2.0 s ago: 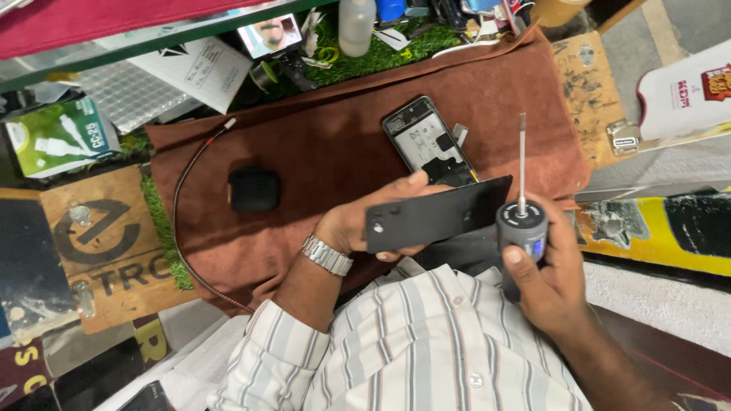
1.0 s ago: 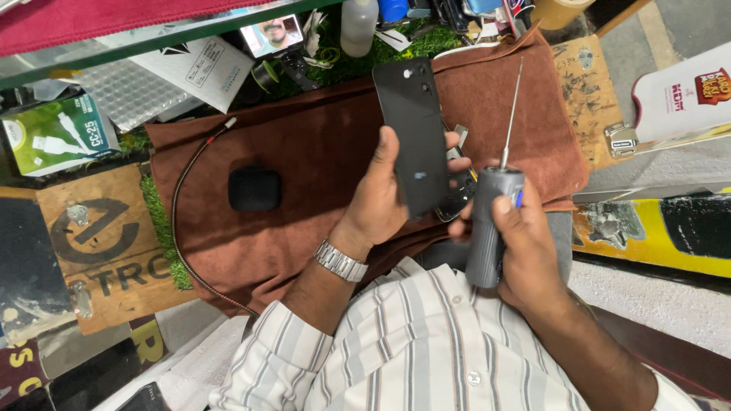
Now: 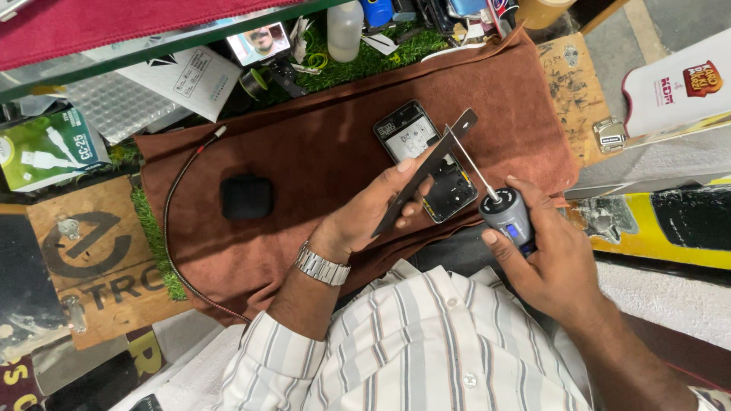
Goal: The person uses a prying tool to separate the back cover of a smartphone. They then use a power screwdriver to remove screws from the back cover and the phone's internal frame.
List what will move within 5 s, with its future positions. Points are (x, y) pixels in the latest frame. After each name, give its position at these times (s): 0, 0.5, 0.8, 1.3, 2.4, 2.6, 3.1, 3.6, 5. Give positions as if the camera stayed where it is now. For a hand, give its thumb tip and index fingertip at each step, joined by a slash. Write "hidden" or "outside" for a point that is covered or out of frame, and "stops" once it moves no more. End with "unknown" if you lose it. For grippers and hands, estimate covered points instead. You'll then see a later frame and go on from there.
black phone back cover: (424, 172) (415, 161) (350, 137) (330, 135) (325, 138) (326, 138) (331, 141) stops
gray power screwdriver: (509, 221) (517, 212) (457, 245) (450, 250) (448, 252) (449, 252) (450, 252) (453, 246) (453, 246)
left hand: (409, 162)/(445, 152) (382, 150)/(439, 163) (341, 143)/(372, 100) (337, 148)/(336, 100) (321, 146)/(345, 103) (325, 147)/(346, 103) (329, 151)/(349, 104) stops
right hand: (487, 234)/(511, 180) (490, 221)/(516, 173) (446, 262)/(459, 205) (436, 266)/(445, 210) (436, 271)/(440, 217) (436, 270)/(439, 213) (436, 268)/(443, 215) (439, 262)/(448, 209) (438, 262)/(447, 209)

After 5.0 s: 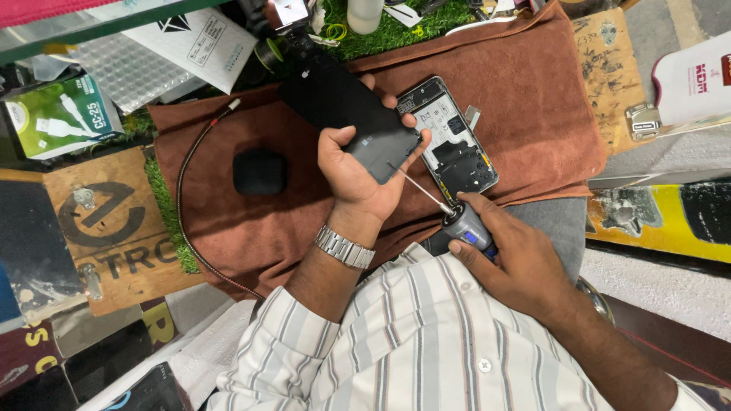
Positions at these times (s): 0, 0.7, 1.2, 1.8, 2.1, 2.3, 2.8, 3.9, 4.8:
gray power screwdriver: (469, 229) (467, 234) (466, 233) (469, 229) (472, 221) (474, 220) (473, 225) (476, 222) (484, 221)
left hand: (348, 127)/(371, 80) (348, 128)/(372, 83) (354, 127)/(381, 80) (356, 126)/(384, 81) (349, 123)/(381, 81) (351, 122)/(382, 81) (352, 124)/(383, 80) (353, 126)/(379, 79) (358, 122)/(388, 89)
right hand: (452, 245)/(464, 192) (449, 250)/(460, 197) (451, 249)/(460, 196) (454, 243)/(466, 190) (457, 237)/(471, 185) (459, 235)/(473, 184) (457, 238)/(471, 184) (460, 236)/(476, 187) (466, 233)/(482, 187)

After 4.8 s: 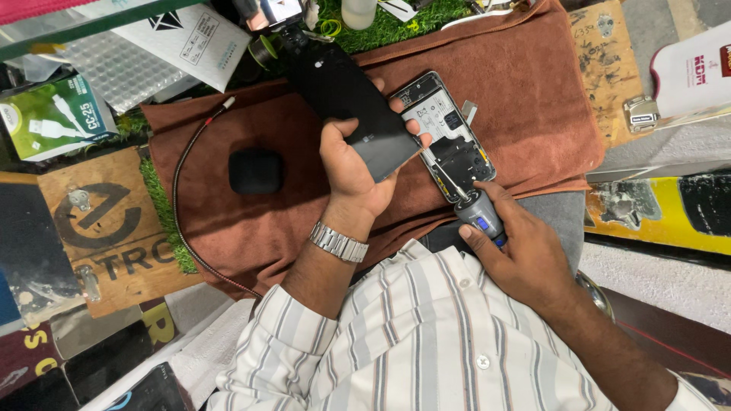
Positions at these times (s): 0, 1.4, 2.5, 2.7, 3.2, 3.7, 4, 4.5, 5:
black phone back cover: (354, 111) (382, 112) (423, 133) (425, 136) (425, 141) (425, 149) stops
gray power screwdriver: (481, 217) (487, 219) (508, 225) (507, 221) (507, 216) (507, 212) (510, 206) (515, 202) (524, 196)
left hand: (352, 118)/(382, 84) (371, 117)/(420, 99) (404, 140)/(458, 127) (406, 142)/(459, 131) (408, 147)/(455, 136) (408, 154)/(453, 146) (409, 158)/(459, 146) (416, 163)/(459, 156) (407, 157)/(456, 159)
right hand: (463, 230)/(479, 183) (469, 232)/(486, 181) (490, 237)/(512, 186) (491, 235)/(513, 186) (490, 228)/(513, 183) (491, 222)/(516, 177) (492, 216)/(519, 171) (496, 210)/(527, 168) (505, 201)/(531, 164)

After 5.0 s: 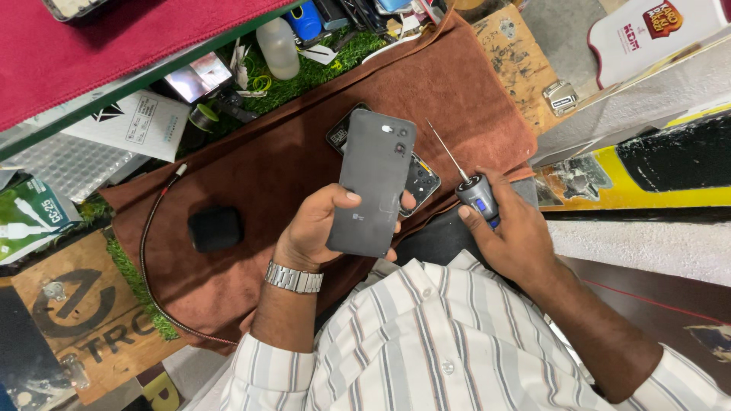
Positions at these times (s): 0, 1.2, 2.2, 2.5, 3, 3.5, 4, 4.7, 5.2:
black phone back cover: (371, 183) (375, 201) (307, 192) stops
gray power screwdriver: (480, 200) (471, 212) (449, 234) (448, 261) (481, 320) (461, 302) (437, 319) (443, 306) (476, 313)
left hand: (351, 190)/(402, 181) (350, 165)/(404, 194) (355, 181)/(356, 170) (364, 163)/(383, 161) (351, 194)/(375, 196) (361, 171)/(386, 176) (274, 198)/(303, 203) (325, 180)/(347, 188) (303, 211)/(334, 227)
right hand: (463, 209)/(480, 168) (454, 223)/(469, 176) (439, 248)/(440, 194) (441, 263)/(422, 215) (508, 289)/(429, 285) (489, 272)/(415, 260) (469, 285)/(396, 296) (476, 269)/(397, 281) (486, 274)/(429, 313)

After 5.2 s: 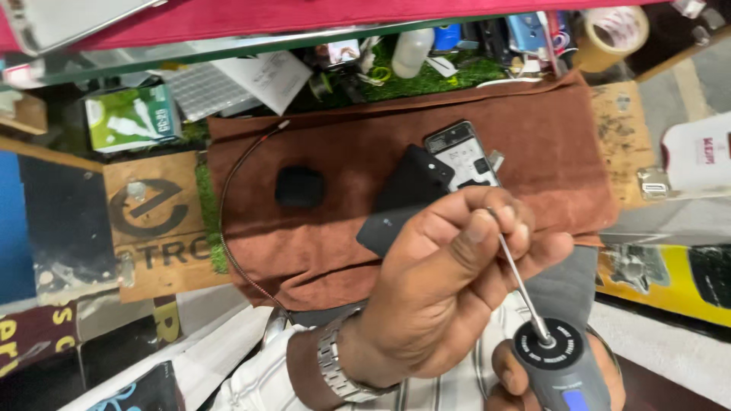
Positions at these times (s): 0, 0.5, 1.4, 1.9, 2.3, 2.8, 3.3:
gray power screwdriver: (565, 377) (566, 346) (520, 341) (524, 313) (486, 212) (423, 215) (439, 251)
small silver SIM tray: (496, 160) (496, 160) (496, 160) (496, 160) (496, 160) (517, 163) (540, 166)
left hand: (478, 220)/(499, 245) (510, 199)/(526, 225) (353, 137)/(364, 137) (511, 188)/(518, 204) (495, 188)/(489, 150) (448, 194)/(453, 164) (468, 243)/(478, 194)
right hand: (586, 340)/(510, 357) (583, 334)/(517, 327) (559, 311)/(471, 295) (559, 280)/(483, 267) (524, 219)/(501, 171) (494, 148)/(498, 134) (530, 155)/(531, 143)

